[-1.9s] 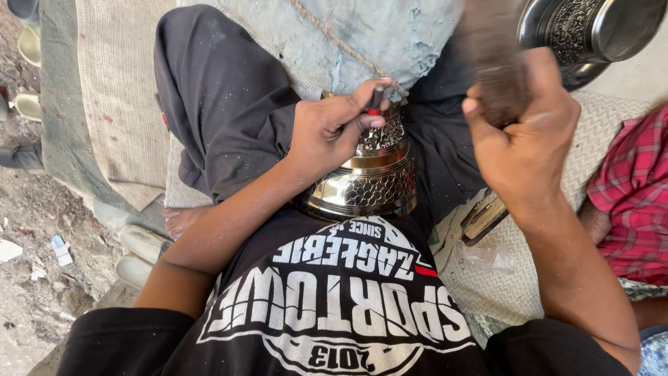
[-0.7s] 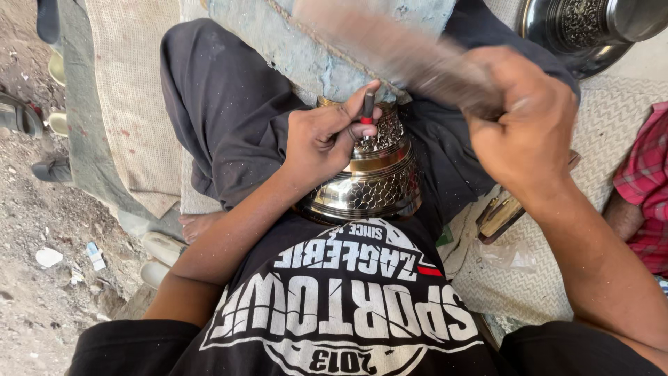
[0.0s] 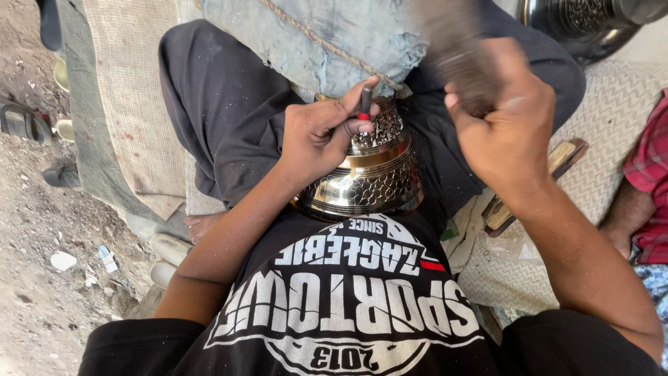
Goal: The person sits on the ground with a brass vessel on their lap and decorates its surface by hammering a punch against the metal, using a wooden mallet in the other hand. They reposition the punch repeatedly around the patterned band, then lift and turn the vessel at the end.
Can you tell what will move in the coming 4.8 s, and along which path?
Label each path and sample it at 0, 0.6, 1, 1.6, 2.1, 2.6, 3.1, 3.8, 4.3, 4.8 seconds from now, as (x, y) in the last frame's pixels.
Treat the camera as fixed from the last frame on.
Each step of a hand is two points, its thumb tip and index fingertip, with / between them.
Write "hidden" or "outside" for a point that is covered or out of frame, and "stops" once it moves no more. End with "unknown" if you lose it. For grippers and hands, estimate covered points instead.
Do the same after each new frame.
wooden mallet stick: (457, 52) (449, 50) (472, 49) (442, 80) (472, 85) (433, 108) (470, 89) (477, 63) (495, 60) (435, 89)
metal punch with red band: (364, 108) (365, 105) (364, 102) (378, 108) (379, 109) (374, 111) (377, 104) (388, 108) stops
left hand: (367, 122)/(371, 87) (364, 119)/(371, 88) (367, 116)/(370, 76) (354, 117)/(392, 94) (346, 114)/(395, 87) (353, 115)/(397, 91) (353, 114)/(391, 86) (369, 127)/(395, 75) (383, 124)/(399, 77) (387, 125)/(399, 85)
right hand: (452, 90)/(462, 50) (466, 94)/(466, 66) (470, 99)/(466, 67) (488, 112)/(487, 79) (466, 133)/(487, 106) (480, 153)/(478, 123) (471, 136)/(494, 113) (505, 104)/(520, 62) (487, 103)/(498, 72) (493, 118)/(482, 89)

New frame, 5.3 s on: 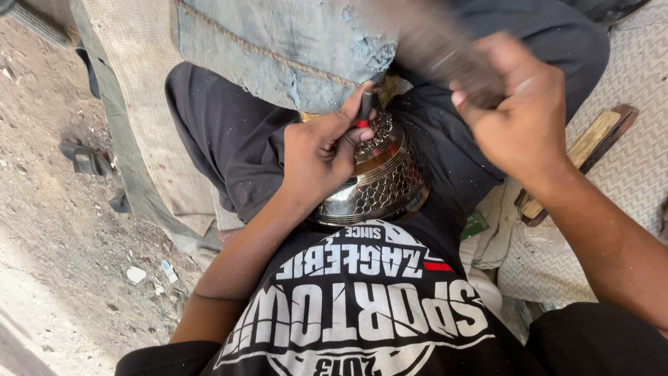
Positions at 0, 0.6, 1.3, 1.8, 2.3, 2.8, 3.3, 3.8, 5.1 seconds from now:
wooden mallet stick: (438, 47) (452, 42) (408, 82) (439, 46) (399, 88) (405, 79) (440, 45) (412, 28) (426, 49)
metal punch with red band: (364, 113) (355, 117) (356, 121) (357, 119) (358, 121) (360, 116) (322, 122) stops
left hand: (364, 129)/(368, 85) (364, 135)/(352, 82) (361, 135)/(350, 90) (362, 136)/(355, 94) (361, 135)/(356, 94) (364, 130)/(357, 89) (328, 132)/(317, 97) (332, 137)/(316, 102) (323, 136)/(320, 113)
right hand: (456, 93)/(461, 65) (480, 88)/(483, 50) (470, 92)/(451, 73) (438, 98)/(445, 70) (464, 101)/(446, 85) (470, 110)/(453, 81) (475, 83)/(448, 42) (419, 47)/(379, 18) (444, 93)/(400, 54)

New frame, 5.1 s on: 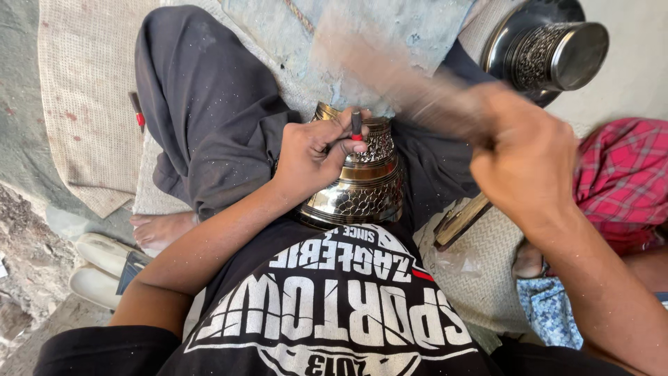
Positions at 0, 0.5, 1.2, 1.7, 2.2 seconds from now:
wooden mallet stick: (417, 94) (496, 116) (486, 220) stops
metal punch with red band: (357, 129) (285, 116) (314, 166) (313, 221) (299, 233)
engraved brass vessel: (357, 178) (357, 178) (346, 194) (348, 233) (350, 261)
left hand: (352, 140)/(362, 119) (301, 128)/(299, 93) (361, 175)/(343, 151) (371, 244)/(332, 208) (342, 234)/(345, 210)
right hand: (487, 135)/(469, 97) (465, 183)/(494, 159) (350, 200)/(350, 145) (351, 257)/(345, 192) (348, 302)/(345, 231)

